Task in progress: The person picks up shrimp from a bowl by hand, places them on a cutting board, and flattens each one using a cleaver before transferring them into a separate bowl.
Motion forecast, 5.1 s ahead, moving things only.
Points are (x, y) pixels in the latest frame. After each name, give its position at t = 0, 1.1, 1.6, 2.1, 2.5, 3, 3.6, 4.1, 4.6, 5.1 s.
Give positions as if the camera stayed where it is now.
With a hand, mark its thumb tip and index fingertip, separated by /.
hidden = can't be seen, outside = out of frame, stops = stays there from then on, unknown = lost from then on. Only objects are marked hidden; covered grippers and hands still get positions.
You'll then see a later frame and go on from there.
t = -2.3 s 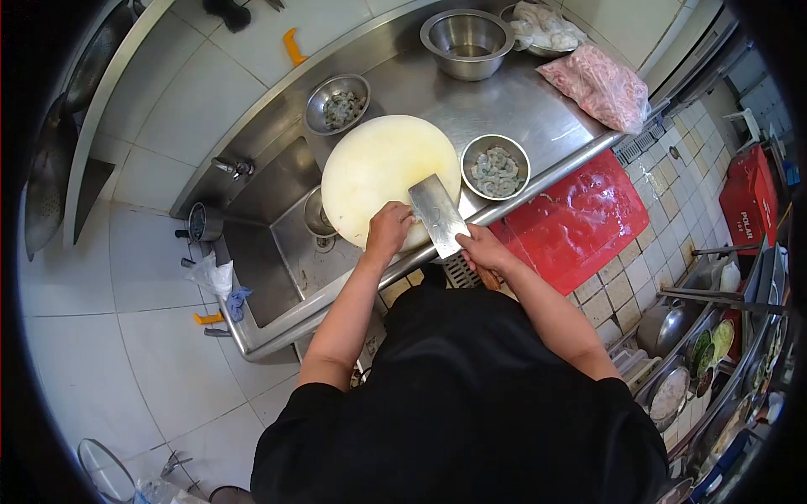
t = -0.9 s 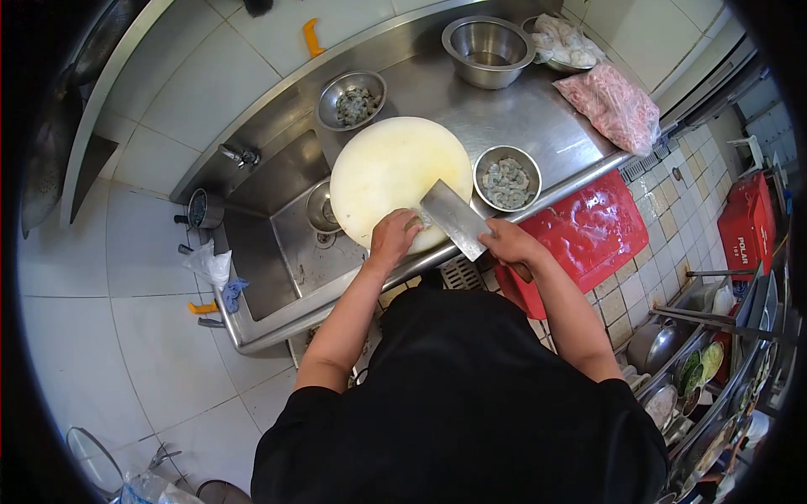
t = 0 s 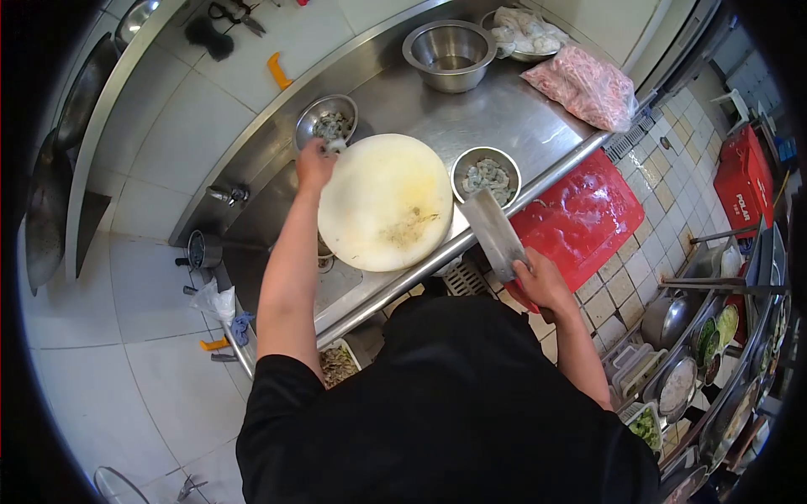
steel cleaver with wooden handle: (498, 239) (518, 245) (435, 244) (429, 240) (426, 240) (428, 238) (452, 236) (526, 232) (576, 261) (563, 265)
raw peeled shrimp: hidden (409, 238) (403, 241) (405, 242) (402, 243) (402, 243) (401, 240) (332, 151) hidden hidden
left hand: (338, 155)/(333, 149) (408, 244)/(416, 239) (400, 241)/(403, 235) (404, 245)/(403, 238) (403, 245)/(397, 236) (401, 246)/(397, 237) (398, 243)/(395, 230) (331, 157)/(327, 150) (475, 180)/(477, 172) (447, 183)/(449, 175)
right hand: (518, 263)/(523, 262) (534, 268)/(532, 267) (449, 257)/(447, 262) (441, 254)/(441, 257) (442, 254)/(443, 256) (445, 249)/(447, 252) (472, 252)/(478, 246) (539, 260)/(538, 261) (575, 290)/(572, 289) (564, 292)/(561, 292)

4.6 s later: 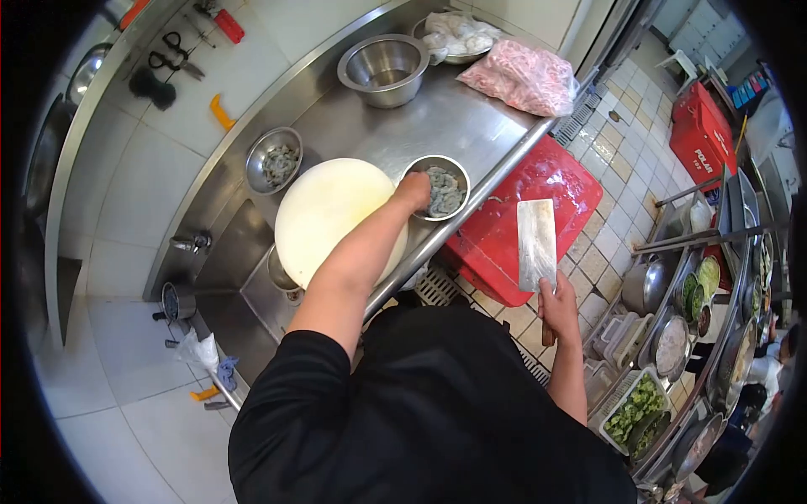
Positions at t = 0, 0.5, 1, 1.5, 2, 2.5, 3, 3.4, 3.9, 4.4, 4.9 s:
steel cleaver with wooden handle: (537, 251) (525, 257) (409, 252) (391, 256) (384, 252) (387, 256) (399, 257) (420, 242) (519, 228) (541, 263) (530, 254)
raw peeled shrimp: hidden (399, 191) (366, 262) (367, 265) (368, 266) (368, 268) (367, 266) (369, 263) hidden hidden hidden
left hand: (425, 190)/(426, 182) (396, 198)/(397, 190) (367, 268)/(365, 255) (365, 269)/(364, 260) (367, 270)/(359, 262) (369, 272)/(360, 262) (369, 273)/(359, 262) (360, 264)/(362, 253) (301, 163)/(290, 148) (448, 207)/(455, 187) (443, 208)/(447, 199)
right hand: (542, 279)/(539, 278) (531, 283)/(528, 283) (427, 266)/(424, 266) (407, 268)/(407, 271) (400, 265)/(401, 264) (405, 265)/(406, 266) (423, 263)/(425, 263) (444, 258)/(445, 248) (527, 254)/(525, 253) (543, 289)/(541, 288) (538, 281)/(537, 284)

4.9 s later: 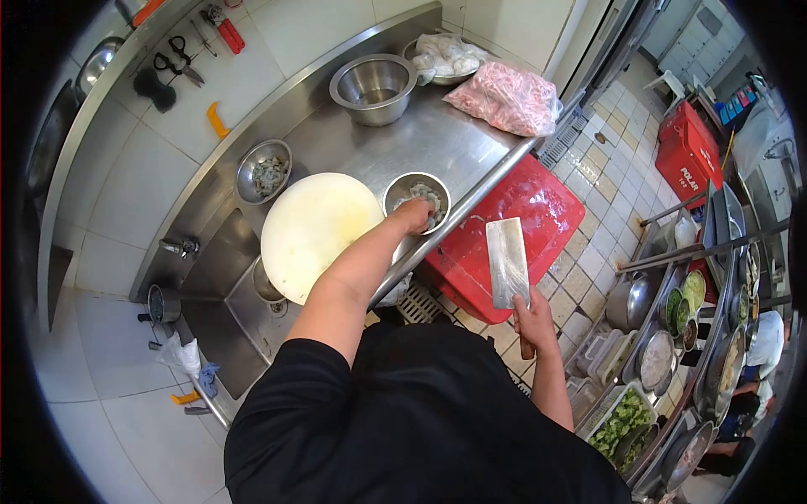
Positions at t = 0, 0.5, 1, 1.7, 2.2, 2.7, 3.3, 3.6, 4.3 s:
steel cleaver with wooden handle: (508, 268) (482, 257) (381, 276) (369, 278) (363, 274) (371, 281) (403, 265) (465, 255) (520, 281)
raw peeled shrimp: hidden (347, 219) (344, 280) (347, 286) (345, 288) (345, 287) (339, 275) (263, 185) hidden
left hand: (425, 224)/(428, 216) (361, 226)/(345, 224) (342, 287)/(337, 280) (347, 288)/(343, 280) (346, 291)/(339, 282) (345, 292)/(339, 282) (337, 280)/(336, 273) (266, 193)/(257, 182) (415, 212)/(416, 206)
right hand: (515, 295)/(514, 298) (492, 283)/(490, 284) (398, 289)/(395, 291) (384, 292)/(383, 294) (379, 285)/(381, 286) (392, 288)/(392, 289) (424, 282)/(425, 275) (477, 279)/(477, 281) (522, 305)/(519, 307)

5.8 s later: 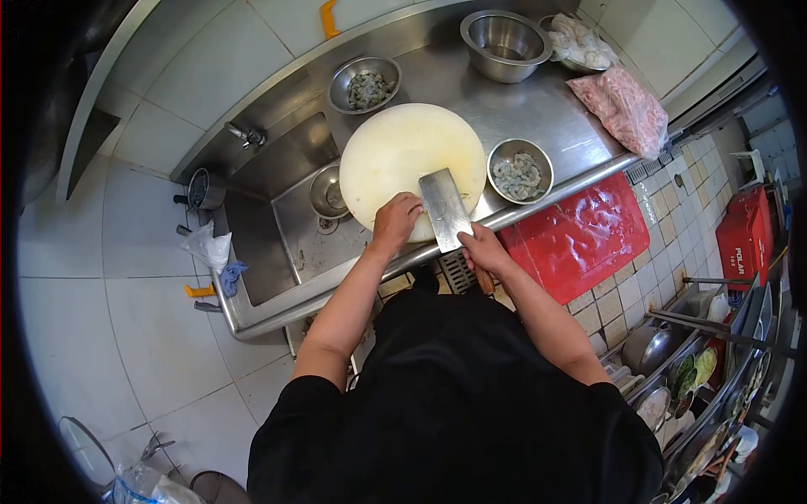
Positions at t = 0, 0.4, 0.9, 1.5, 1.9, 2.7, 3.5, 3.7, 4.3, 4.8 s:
steel cleaver with wooden handle: (449, 217) (452, 227) (445, 219) (466, 226) (525, 223) (591, 273) (580, 255) (555, 236) (453, 225) (447, 217)
raw peeled shrimp: (420, 208) (422, 219) (423, 221) (423, 219) (407, 184) hidden hidden hidden hidden hidden
raw peeled shrimp: hidden hidden hidden hidden hidden hidden (497, 156) (433, 183) (418, 214) (421, 214)
left hand: (422, 210)/(420, 203) (424, 222)/(420, 213) (423, 224)/(420, 216) (423, 225)/(421, 215) (402, 183)/(402, 179) (519, 177)/(525, 155) (497, 150)/(494, 151) (436, 179)/(431, 177) (414, 215)/(418, 207) (421, 217)/(422, 210)
right hand: (457, 236)/(455, 238) (466, 247)/(463, 248) (462, 236)/(462, 238) (486, 244)/(485, 241) (537, 253)/(535, 251) (585, 299)/(582, 299) (577, 282)/(575, 284) (557, 264)/(554, 265) (464, 244)/(461, 245) (456, 237)/(454, 237)

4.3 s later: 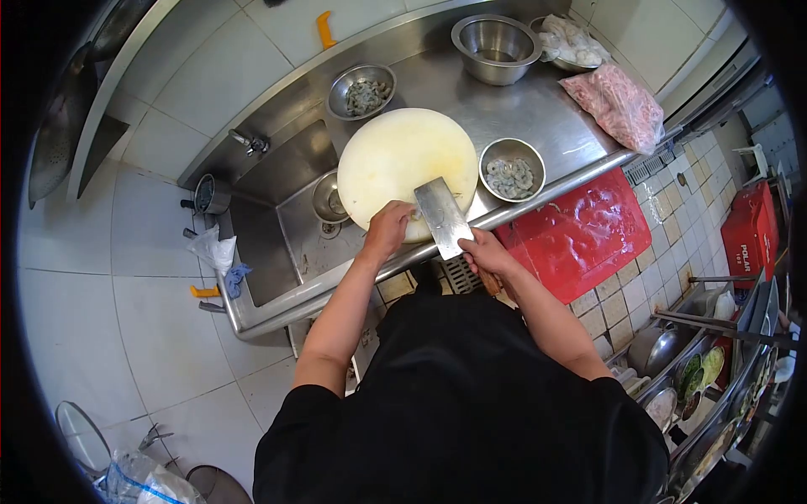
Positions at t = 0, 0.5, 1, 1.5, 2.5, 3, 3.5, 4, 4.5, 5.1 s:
steel cleaver with wooden handle: (446, 224) (440, 217) (438, 217) (432, 210) (494, 224) (547, 234) (559, 247) (489, 222) (451, 216) (447, 209)
raw peeled shrimp: (412, 214) (415, 215) (411, 214) (411, 215) (392, 175) hidden hidden hidden hidden hidden
left hand: (408, 215)/(412, 208) (415, 217)/(416, 211) (411, 213)/(409, 207) (410, 216)/(407, 209) (389, 175)/(388, 170) (492, 170)/(498, 157) (494, 170)/(496, 168) (429, 209)/(424, 204) (421, 218)/(424, 210) (427, 218)/(423, 209)
right hand: (457, 243)/(455, 244) (449, 236)/(448, 236) (448, 235)/(447, 234) (446, 227)/(447, 229) (509, 250)/(513, 247) (548, 264)/(546, 261) (556, 275)/(553, 276) (498, 246)/(494, 245) (461, 236)/(459, 237) (456, 230)/(454, 230)

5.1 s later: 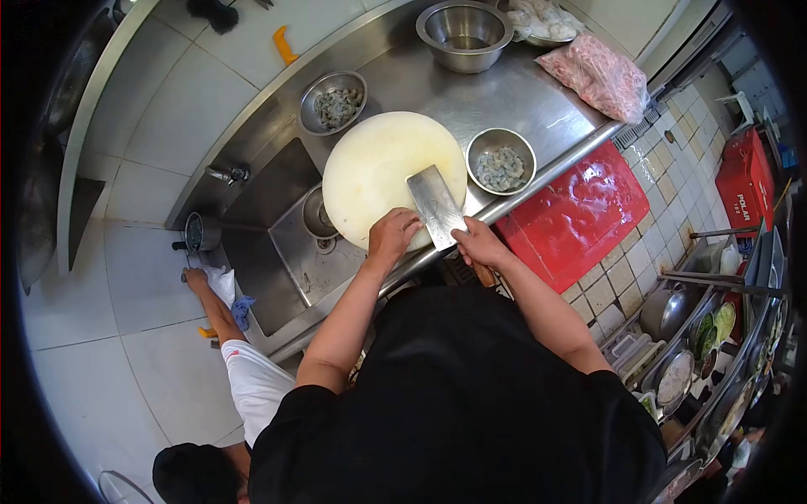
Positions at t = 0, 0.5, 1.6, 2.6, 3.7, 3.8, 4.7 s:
steel cleaver with wooden handle: (440, 213) (450, 226) (498, 208) (562, 215) (456, 216) (449, 212) (437, 221)
raw peeled shrimp: hidden hidden hidden hidden (391, 212) (388, 216) (414, 225)
left hand: (421, 226)/(416, 216) (420, 227)/(413, 216) (408, 218)/(407, 211) (500, 175)/(505, 166) (394, 218)/(391, 215) (395, 221)/(392, 218) (412, 229)/(408, 219)
right hand: (453, 233)/(450, 233) (468, 242)/(467, 242) (515, 235)/(514, 230) (569, 245)/(565, 242) (466, 237)/(465, 239) (459, 237)/(457, 239) (449, 239)/(450, 242)

